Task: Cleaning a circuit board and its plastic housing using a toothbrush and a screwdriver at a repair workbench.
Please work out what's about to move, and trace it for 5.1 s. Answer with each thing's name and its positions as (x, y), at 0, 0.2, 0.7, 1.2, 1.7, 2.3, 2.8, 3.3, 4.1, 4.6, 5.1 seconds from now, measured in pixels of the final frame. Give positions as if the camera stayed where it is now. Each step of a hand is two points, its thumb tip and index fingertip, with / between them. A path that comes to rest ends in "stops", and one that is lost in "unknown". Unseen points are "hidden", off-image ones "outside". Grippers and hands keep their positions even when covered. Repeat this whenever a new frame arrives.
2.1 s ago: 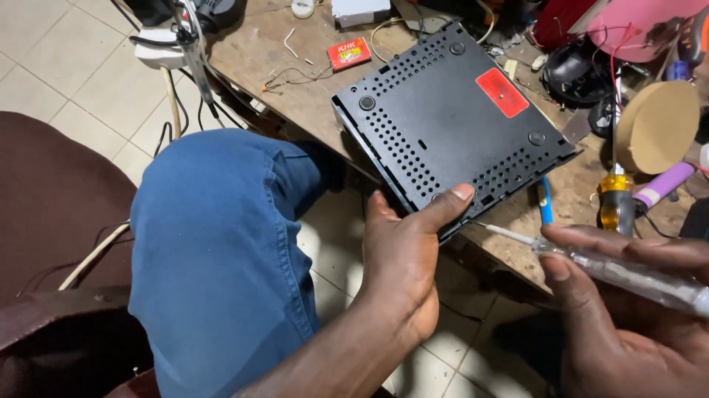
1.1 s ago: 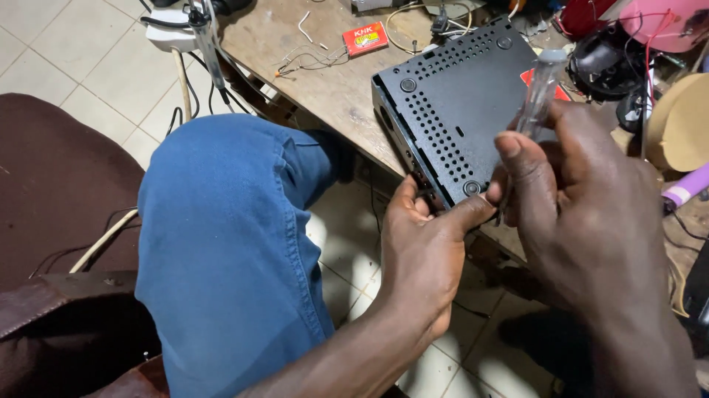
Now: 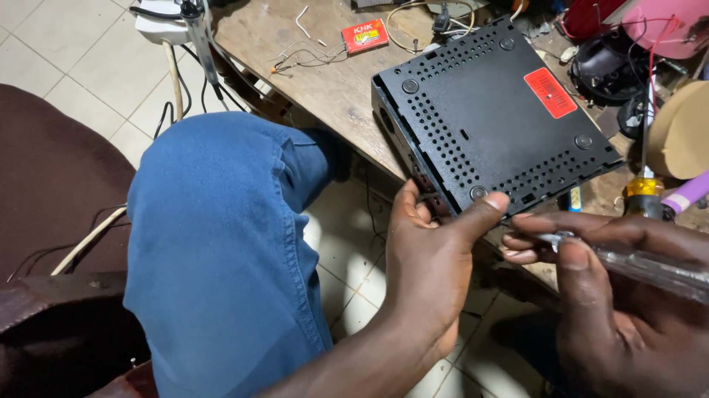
black perforated device base with red sticker: (496, 119) (498, 119) (481, 115) (536, 101) outside (539, 145) (508, 137) (509, 141) (522, 140) (516, 137) (516, 143)
black plastic housing cover: (401, 146) (403, 147) (400, 143) (416, 142) (477, 191) (561, 258) (494, 228) (498, 235) (623, 137) (612, 141) (499, 239)
clear-handled screwdriver: (626, 263) (614, 226) (552, 146) hidden hidden outside (649, 245) (663, 246) outside (648, 215) (620, 157)
left hand: (498, 196)/(427, 176) (497, 199)/(421, 177) (487, 193)/(405, 180) (531, 211)/(429, 168) (518, 154)/(521, 126) (401, 102)/(404, 115) (420, 150)/(398, 162) (429, 188)/(417, 159) (466, 216)/(424, 154) (449, 222)/(405, 172) (477, 237)/(439, 182)
right hand: (572, 231)/(555, 236) (544, 209)/(515, 213) (511, 183)/(526, 178) outside/(675, 242) outside outside/(670, 232) (564, 245)/(611, 245) (568, 246)/(612, 224) (602, 230)/(674, 243) (566, 214)/(621, 224) (500, 203)/(602, 198)

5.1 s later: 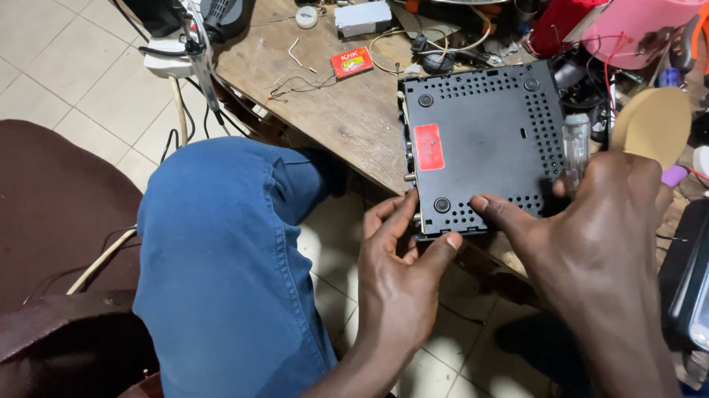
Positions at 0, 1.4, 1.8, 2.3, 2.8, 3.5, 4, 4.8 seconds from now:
black perforated device base with red sticker: (484, 149) (487, 142) (481, 146) (475, 150) (475, 154) (458, 173) (455, 170) (419, 174)
black plastic housing cover: (476, 237) (417, 174) (408, 174) (408, 180) (407, 178) (376, 164) (447, 78) (443, 64)
clear-handled screwdriver: (575, 157) (523, 158) (491, 165) (499, 172) (505, 173) (486, 180) (473, 194) (513, 180)
left hand: (454, 235)/(420, 188) (386, 73)/(415, 84) (386, 98)/(425, 87) (375, 93)/(423, 92) (382, 103)/(421, 93) (473, 72)/(426, 99) (496, 39)/(470, 59) (508, 39)/(484, 33)
right hand: (475, 204)/(565, 194) (426, 228)/(531, 207) (426, 231)/(503, 192) (433, 237)/(510, 196) (435, 241)/(512, 198) (421, 263)/(501, 201) (419, 277)/(501, 210) (420, 215)/(501, 208)

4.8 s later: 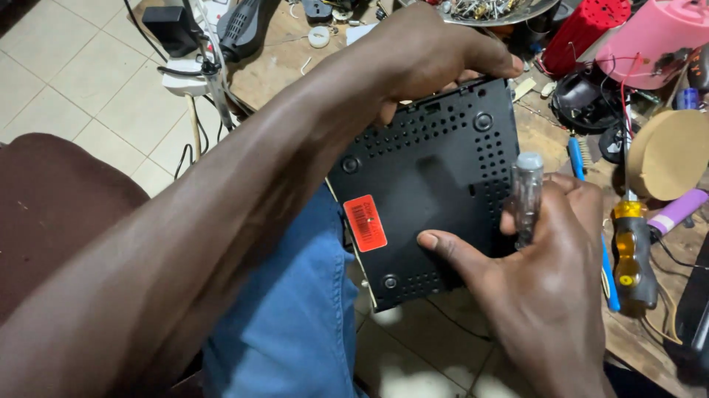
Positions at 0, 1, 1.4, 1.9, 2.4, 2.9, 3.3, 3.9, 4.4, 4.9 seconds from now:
black perforated device base with red sticker: (430, 197) (497, 251) (538, 285) (504, 275) (411, 174) (450, 174) (452, 156) (481, 152) (476, 146) (465, 143)
black plastic housing cover: (454, 88) (438, 126) (463, 147) (506, 67) stops
clear-handled screwdriver: (526, 205) hidden hidden hidden (600, 161) (608, 179) (615, 194) (649, 204) (632, 209) (608, 201)
left hand: (520, 66)/(495, 57) (447, 20)/(391, 52) (467, 53)/(436, 74) (486, 19)/(447, 67) (320, 67)/(361, 85) (369, 129)/(392, 122) (383, 158)/(392, 155) (400, 153)/(396, 166) (388, 148)/(398, 145) (388, 151)/(384, 143)
right hand: (431, 238)/(514, 233) (605, 271)/(628, 252) (650, 283)/(628, 255) (610, 251)/(670, 277) (518, 190)/(572, 208) (538, 189)/(591, 218) (539, 196)/(586, 225) (558, 187)/(602, 234) (552, 180)/(580, 234) (535, 185)/(568, 221)

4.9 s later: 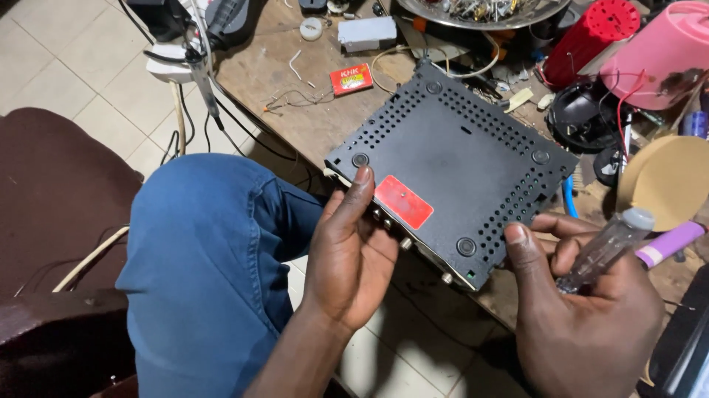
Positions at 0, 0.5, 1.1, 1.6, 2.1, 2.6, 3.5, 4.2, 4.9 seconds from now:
black perforated device base with red sticker: (452, 174) (449, 172) (442, 170) (444, 180) (441, 190) (441, 189) (452, 199) (447, 249) (436, 255)
black plastic housing cover: (493, 105) (493, 105) (493, 105) (493, 105) (493, 105) (476, 113) (490, 116) (531, 209) (529, 204)
clear-handled screwdriver: (598, 256) (610, 249) (600, 249) (594, 246) (579, 161) (551, 164) (580, 177) (622, 239) (628, 254)
left hand: (369, 175)/(369, 163) (370, 179)/(364, 177) (361, 179)/(375, 162) (363, 189)/(362, 197) (359, 187)/(356, 184) (355, 179)/(364, 170) (372, 186)/(352, 197) (386, 199)/(384, 185) (372, 200)/(371, 177)
right hand: (523, 226)/(553, 272) (522, 230)/(568, 276) (516, 237)/(565, 288) (513, 241)/(555, 279) (521, 165)/(567, 208) (497, 171)/(544, 199) (519, 184)/(530, 166) (530, 236)/(593, 282) (542, 233)/(580, 277)

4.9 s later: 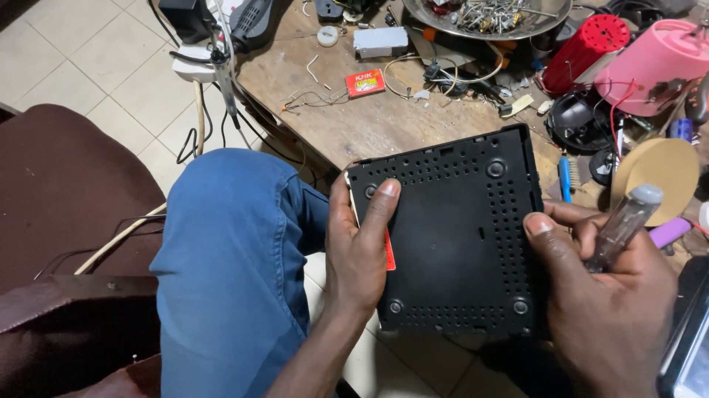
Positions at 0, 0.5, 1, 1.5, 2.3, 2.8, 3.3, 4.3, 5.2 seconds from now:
black perforated device base with red sticker: (445, 238) (460, 241) (443, 249) (457, 255) (458, 289) (459, 290) (442, 286) (465, 250) (448, 248)
black plastic housing cover: (532, 182) (557, 181) (450, 155) (453, 162) (462, 202) (460, 201) (448, 192) (477, 153) (456, 157)
clear-handled screwdriver: (618, 234) (656, 236) (612, 241) (610, 225) (626, 223) (610, 222) (591, 228) (652, 226) (606, 234)
left hand: (389, 185)/(385, 167) (390, 194)/(369, 161) (359, 191)/(333, 147) (390, 201)/(363, 156) (420, 220)/(387, 179) (438, 228)/(381, 158) (412, 218)/(374, 184) (415, 214)/(417, 188) (425, 222)/(410, 193)
right hand: (542, 219)/(576, 256) (568, 215)/(606, 263) (544, 220)/(563, 273) (562, 219)/(557, 237) (561, 220)/(568, 239) (527, 221)/(546, 209) (506, 253)/(557, 223) (560, 231)/(606, 252) (539, 230)/(571, 258)

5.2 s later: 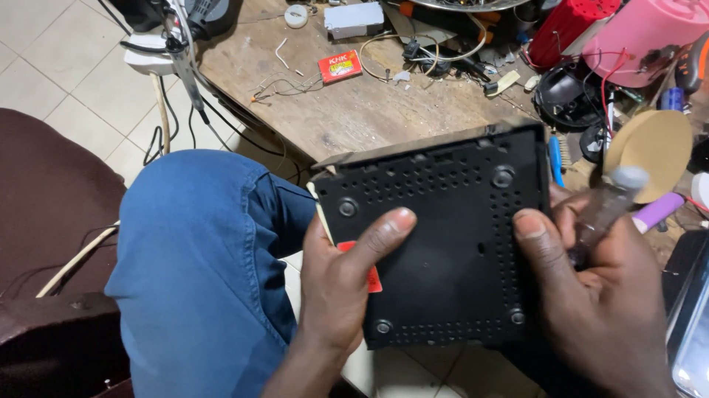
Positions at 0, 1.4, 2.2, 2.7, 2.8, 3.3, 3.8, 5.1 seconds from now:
black perforated device base with red sticker: (434, 243) (389, 196) (393, 189) (408, 191) (416, 191) (453, 246) (429, 255) (468, 298)
black plastic housing cover: (438, 145) (459, 129) (452, 123) (474, 136) (476, 132) (551, 210) (519, 182) (481, 221)
clear-handled screwdriver: (600, 219) (627, 228) (583, 234) (643, 221) (654, 224) (656, 199) (569, 203) (641, 254)
left hand: (407, 219)/(390, 186) (325, 176)/(363, 160) (332, 180)/(355, 164) (346, 182)/(353, 164) (353, 182)/(358, 166) (371, 191)/(396, 189) (383, 200)/(374, 172) (439, 240)/(427, 218)
right hand: (529, 218)/(564, 246) (505, 292)/(576, 260) (470, 255)/(545, 259) (505, 246)/(588, 254) (515, 240)/(602, 251) (589, 199)/(572, 212) (527, 206)/(513, 189) (529, 254)/(627, 229)

